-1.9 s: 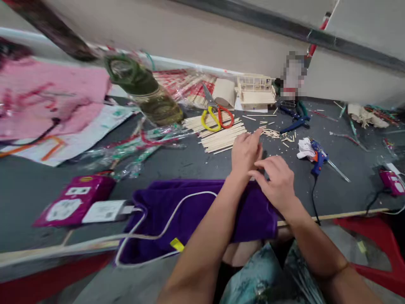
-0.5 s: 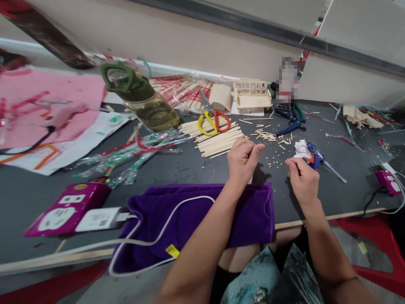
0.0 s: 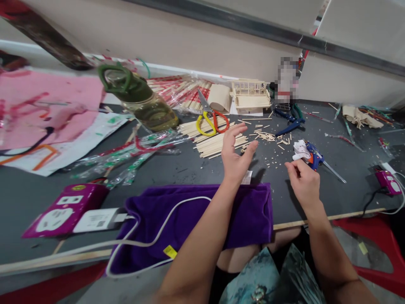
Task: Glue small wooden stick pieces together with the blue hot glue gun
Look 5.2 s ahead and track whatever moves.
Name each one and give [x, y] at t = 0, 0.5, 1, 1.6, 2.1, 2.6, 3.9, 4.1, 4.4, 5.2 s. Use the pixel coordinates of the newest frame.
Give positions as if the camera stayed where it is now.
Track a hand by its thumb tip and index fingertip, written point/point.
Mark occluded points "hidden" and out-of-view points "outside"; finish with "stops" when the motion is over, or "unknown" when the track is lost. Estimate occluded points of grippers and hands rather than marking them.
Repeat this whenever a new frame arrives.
left hand: [256, 141]/[247, 130] [246, 138]/[222, 120] [250, 140]/[238, 126] [258, 159]/[262, 161] [247, 141]/[249, 139] [240, 135]/[239, 134] [266, 149]/[262, 148] stops
right hand: [288, 164]/[287, 169] [295, 173]/[289, 168] [299, 175]/[295, 173] [291, 173]/[287, 172] [270, 157]/[268, 159] [272, 153]/[272, 155] [299, 164]/[299, 169] [318, 164]/[317, 171] [312, 162]/[315, 162] [301, 172]/[298, 170]

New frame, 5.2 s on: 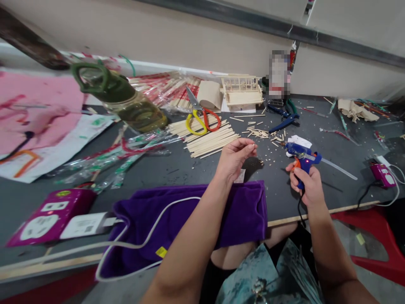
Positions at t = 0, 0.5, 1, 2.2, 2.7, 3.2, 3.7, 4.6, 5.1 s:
blue hot glue gun: [304, 156] [286, 163] [285, 164] [287, 165] [287, 165] [287, 165] [287, 165] [319, 151] [312, 145]
left hand: [257, 146]/[252, 144] [258, 149]/[253, 147] [259, 151]/[254, 149] [260, 151]/[255, 150] [261, 152]/[255, 151] [261, 151]/[255, 151] [261, 152]/[255, 151] [260, 151]/[259, 149] [261, 149]/[261, 148]
right hand: [294, 169]/[291, 167] [278, 175]/[275, 174] [277, 175]/[275, 173] [278, 176]/[276, 174] [278, 176]/[276, 173] [278, 176]/[276, 174] [278, 176]/[276, 173] [316, 155]/[309, 156] [313, 139]/[300, 151]

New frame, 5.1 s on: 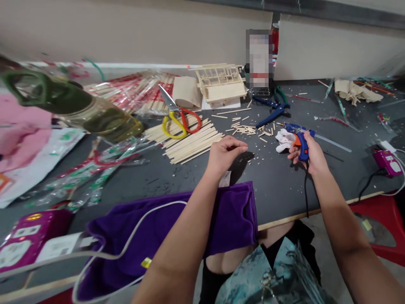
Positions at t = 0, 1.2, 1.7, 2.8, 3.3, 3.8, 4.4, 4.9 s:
right hand: [305, 130]/[291, 144] [257, 151]/[253, 155] [249, 148]/[251, 148] stops

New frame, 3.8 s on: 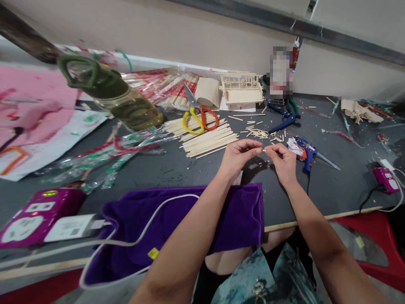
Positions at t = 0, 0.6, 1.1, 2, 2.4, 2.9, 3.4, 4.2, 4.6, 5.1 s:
left hand: [264, 152]/[261, 146] [264, 152]/[263, 154] [264, 152]/[263, 155] [264, 152]/[264, 154] [263, 151]/[262, 153] stops
right hand: [267, 150]/[265, 151] [267, 150]/[264, 152] [267, 150]/[265, 151] [267, 149]/[265, 152] [267, 150]/[265, 151] [269, 148]/[266, 149] [265, 151]/[263, 152] [267, 150]/[264, 152] [268, 149]/[266, 152] [274, 146]/[269, 148]

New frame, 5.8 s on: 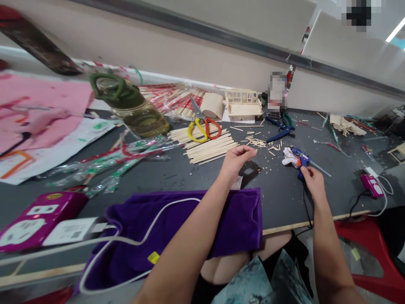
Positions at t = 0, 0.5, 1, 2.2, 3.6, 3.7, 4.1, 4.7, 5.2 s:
blue hot glue gun: [303, 160] [308, 155] [298, 160] [288, 163] [301, 160] [304, 158] [303, 160] stops
small wooden stick piece: [256, 150] [258, 152] [259, 152] [260, 153] [260, 153] [259, 152] [256, 151] [259, 159] [261, 157]
small wooden stick piece: [258, 149] [259, 151] [260, 152] [262, 153] [261, 153] [260, 152] [257, 150] [260, 159] [262, 157]
left hand: [258, 152]/[255, 154] [260, 154]/[257, 154] [260, 154]/[258, 156] [260, 155]/[258, 158] [260, 155]/[258, 157] [260, 155]/[258, 157] [257, 153]/[254, 155] [259, 160]/[257, 162] [261, 159]/[260, 162]
right hand: [302, 167]/[302, 169] [302, 164]/[309, 162] [286, 172]/[284, 170] [282, 172]/[280, 173] [296, 165]/[291, 168] [301, 161]/[295, 167] [299, 161]/[299, 174] [268, 167]/[265, 169] [268, 157]/[268, 159]

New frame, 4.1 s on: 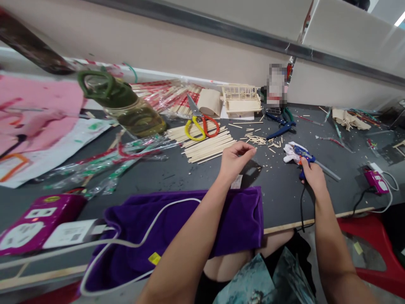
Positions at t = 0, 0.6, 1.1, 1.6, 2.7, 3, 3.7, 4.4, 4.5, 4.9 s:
small wooden stick piece: [256, 149] [259, 156] stops
small wooden stick piece: [257, 148] [260, 156] stops
left hand: [256, 150]/[254, 153] [259, 158]/[258, 160] [262, 157]/[260, 159] stops
right hand: [301, 158]/[301, 171] [268, 165]/[266, 166] [268, 155]/[268, 157] [266, 155]/[267, 156] stops

